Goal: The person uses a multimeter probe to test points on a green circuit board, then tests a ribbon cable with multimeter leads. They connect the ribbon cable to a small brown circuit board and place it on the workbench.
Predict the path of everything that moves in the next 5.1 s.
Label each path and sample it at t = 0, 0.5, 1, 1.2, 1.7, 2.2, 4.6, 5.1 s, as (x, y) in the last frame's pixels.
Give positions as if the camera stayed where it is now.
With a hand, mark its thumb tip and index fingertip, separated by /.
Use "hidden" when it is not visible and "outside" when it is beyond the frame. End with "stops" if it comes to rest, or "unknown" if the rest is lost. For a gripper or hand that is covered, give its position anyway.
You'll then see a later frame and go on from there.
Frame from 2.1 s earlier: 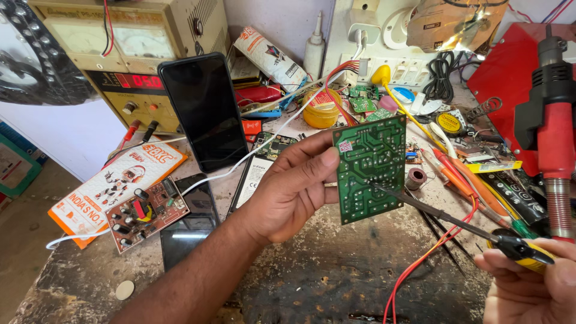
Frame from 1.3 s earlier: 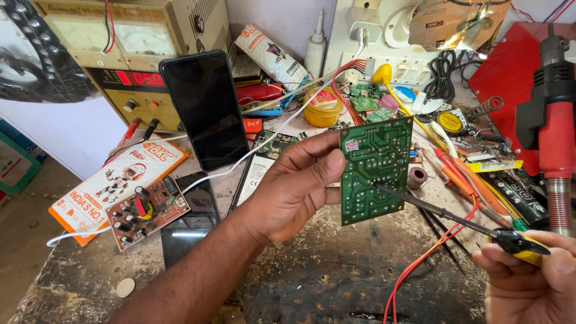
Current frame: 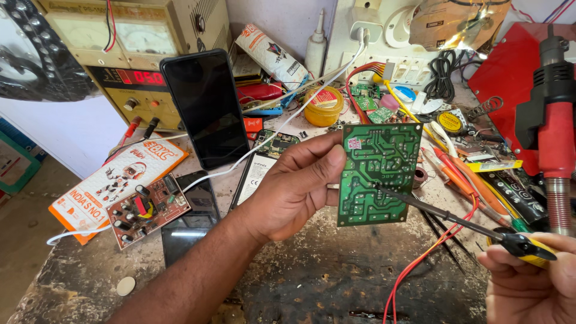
green circuit board with ribbon cable: (378, 175) (380, 177) (379, 176) (377, 173) (375, 176) (376, 177) (366, 188) (365, 189)
yellow-handled soldering iron: (508, 241) (509, 243) (506, 241) (503, 238) (495, 238) (492, 238) outside (573, 278)
left hand: (334, 154)/(363, 136) (337, 155)/(367, 139) (337, 155)/(364, 138) (335, 154)/(362, 136) (337, 155)/(364, 140) (338, 160)/(364, 141) (358, 154)/(372, 163) (359, 153)/(372, 165)
right hand: (565, 265)/(537, 257) (568, 264)/(537, 255) (559, 261)/(532, 256) (559, 260)/(534, 253) (550, 252)/(524, 244) (546, 258)/(518, 248) outside outside

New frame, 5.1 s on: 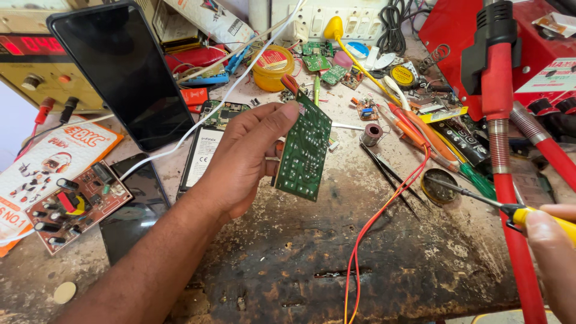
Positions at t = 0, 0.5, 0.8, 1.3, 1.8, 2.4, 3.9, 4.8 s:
green circuit board with ribbon cable: (303, 148) (300, 154) (296, 147) (292, 151) (294, 144) stops
yellow-handled soldering iron: (510, 211) (507, 191) (443, 254) (408, 243) (410, 238) (412, 234) (404, 238) (404, 239)
left hand: (290, 108)/(309, 121) (285, 115)/(304, 123) (272, 107)/(296, 119) (268, 104)/(291, 124) (271, 106)/(290, 120) (274, 106)/(291, 118) (269, 101)/(294, 117) (271, 102)/(294, 119)
right hand: (535, 222)/(544, 219) (515, 223)/(515, 219) (477, 246)/(469, 238) (457, 263)/(440, 249) (456, 250)/(443, 241) (459, 253)/(442, 239) (430, 284)/(446, 249) (425, 274)/(448, 245)

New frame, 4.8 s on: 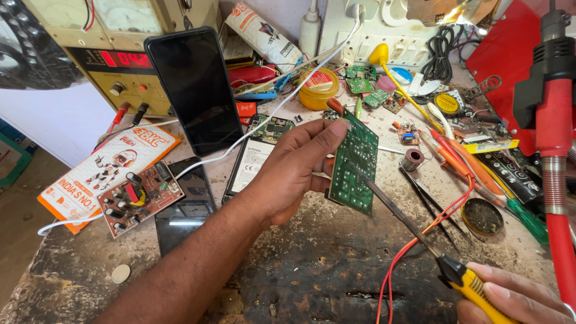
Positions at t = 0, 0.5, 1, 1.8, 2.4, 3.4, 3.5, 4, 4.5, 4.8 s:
green circuit board with ribbon cable: (355, 163) (354, 163) (356, 158) (359, 152) (358, 153) (360, 157) (360, 157) (363, 151) (375, 152) (377, 154)
yellow-handled soldering iron: (449, 267) (450, 267) (449, 266) (453, 267) (454, 268) (450, 267) (450, 268) (456, 268) (493, 248) (491, 247)
left hand: (339, 124)/(354, 141) (339, 125)/(355, 140) (340, 127)/(350, 130) (341, 127)/(348, 121) (340, 127)/(352, 125) (341, 127)/(355, 128) (342, 126)/(356, 129) (334, 124)/(356, 116) (337, 133)/(363, 115) (341, 137)/(366, 117)
right hand: (470, 306)/(497, 278) (472, 294)/(488, 272) (460, 304)/(493, 277) (462, 300)/(496, 275) (472, 309)/(494, 279) (458, 304)/(492, 277) (461, 305)/(494, 280) (514, 291)/(494, 275) (558, 272)/(514, 271) (554, 276)/(516, 275)

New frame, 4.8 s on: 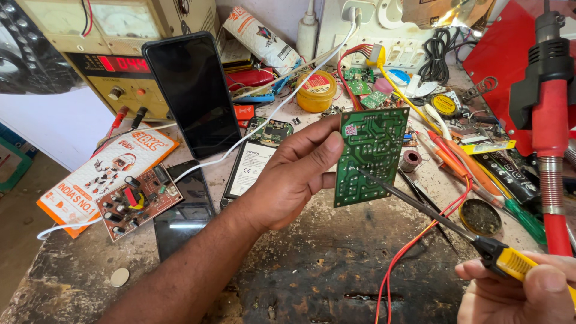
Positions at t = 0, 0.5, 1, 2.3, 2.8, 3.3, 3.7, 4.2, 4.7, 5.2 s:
yellow-handled soldering iron: (486, 248) (482, 248) (480, 247) (502, 249) (503, 251) (551, 235) (497, 260) (496, 258) (513, 244) (510, 233)
right hand: (547, 277)/(511, 275) (546, 277)/(516, 277) (545, 280)/(517, 279) (562, 277)/(532, 268) (567, 282)/(532, 273) (565, 272)/(542, 260) (533, 277)/(506, 268) (560, 283)/(527, 252) (567, 276)/(542, 261) (558, 258)/(537, 254)

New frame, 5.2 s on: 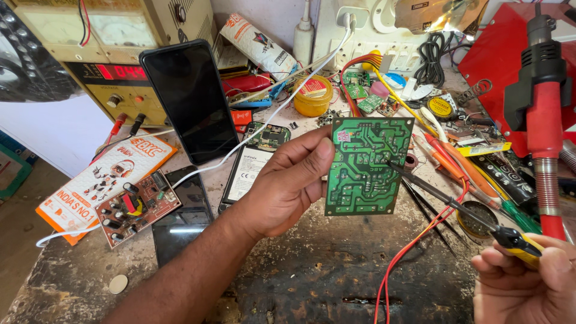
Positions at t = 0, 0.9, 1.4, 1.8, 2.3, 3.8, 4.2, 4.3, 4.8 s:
yellow-handled soldering iron: (504, 236) outside (570, 262) (571, 263) (544, 266) (512, 243) (509, 241) (510, 240) (514, 241)
round metal flux tin: (476, 220) (476, 220) (476, 220) (476, 220) (320, 213) (291, 247) stops
left hand: (325, 146)/(355, 131) (347, 147)/(366, 137) (352, 145)/(375, 142) (348, 143)/(373, 143) (336, 138)/(365, 143) (335, 145)/(364, 140) stops
right hand: (551, 260)/(531, 256) outside outside outside outside/(560, 289) (564, 277)/(542, 268) (562, 268)/(538, 265) (562, 267)/(537, 264) (569, 270)/(542, 266)

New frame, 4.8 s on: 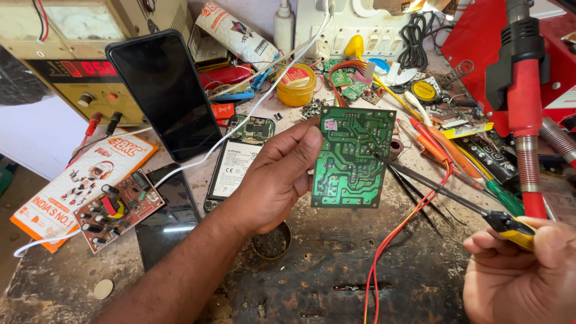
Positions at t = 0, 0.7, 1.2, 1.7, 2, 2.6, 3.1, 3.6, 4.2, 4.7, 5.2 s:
green circuit board with ribbon cable: (353, 157) (355, 159) (355, 159) (356, 159) (357, 162) (359, 166) (350, 164) (352, 151) (352, 154) (350, 154) (298, 141)
yellow-handled soldering iron: (496, 220) (493, 219) (493, 219) (495, 220) (498, 220) (506, 218) (518, 220) (476, 233) (471, 233) (469, 231) (358, 274)
left hand: (313, 134)/(343, 127) (317, 136)/(347, 128) (316, 135)/(348, 126) (316, 137)/(348, 126) (319, 139)/(349, 128) (324, 142)/(354, 132) (337, 156)/(351, 127) (343, 167)/(349, 138) (345, 170)/(353, 143) (345, 171)/(352, 147) (293, 128)/(304, 112)
right hand: (548, 245)/(522, 243) (548, 243)/(522, 243) (548, 244)/(523, 244) (547, 246)/(524, 242) (552, 248)/(525, 243) (554, 248)/(527, 241) (561, 253)/(535, 245) (522, 257)/(516, 253) (505, 260)/(514, 260) (502, 258)/(509, 256) (388, 277)/(397, 264)

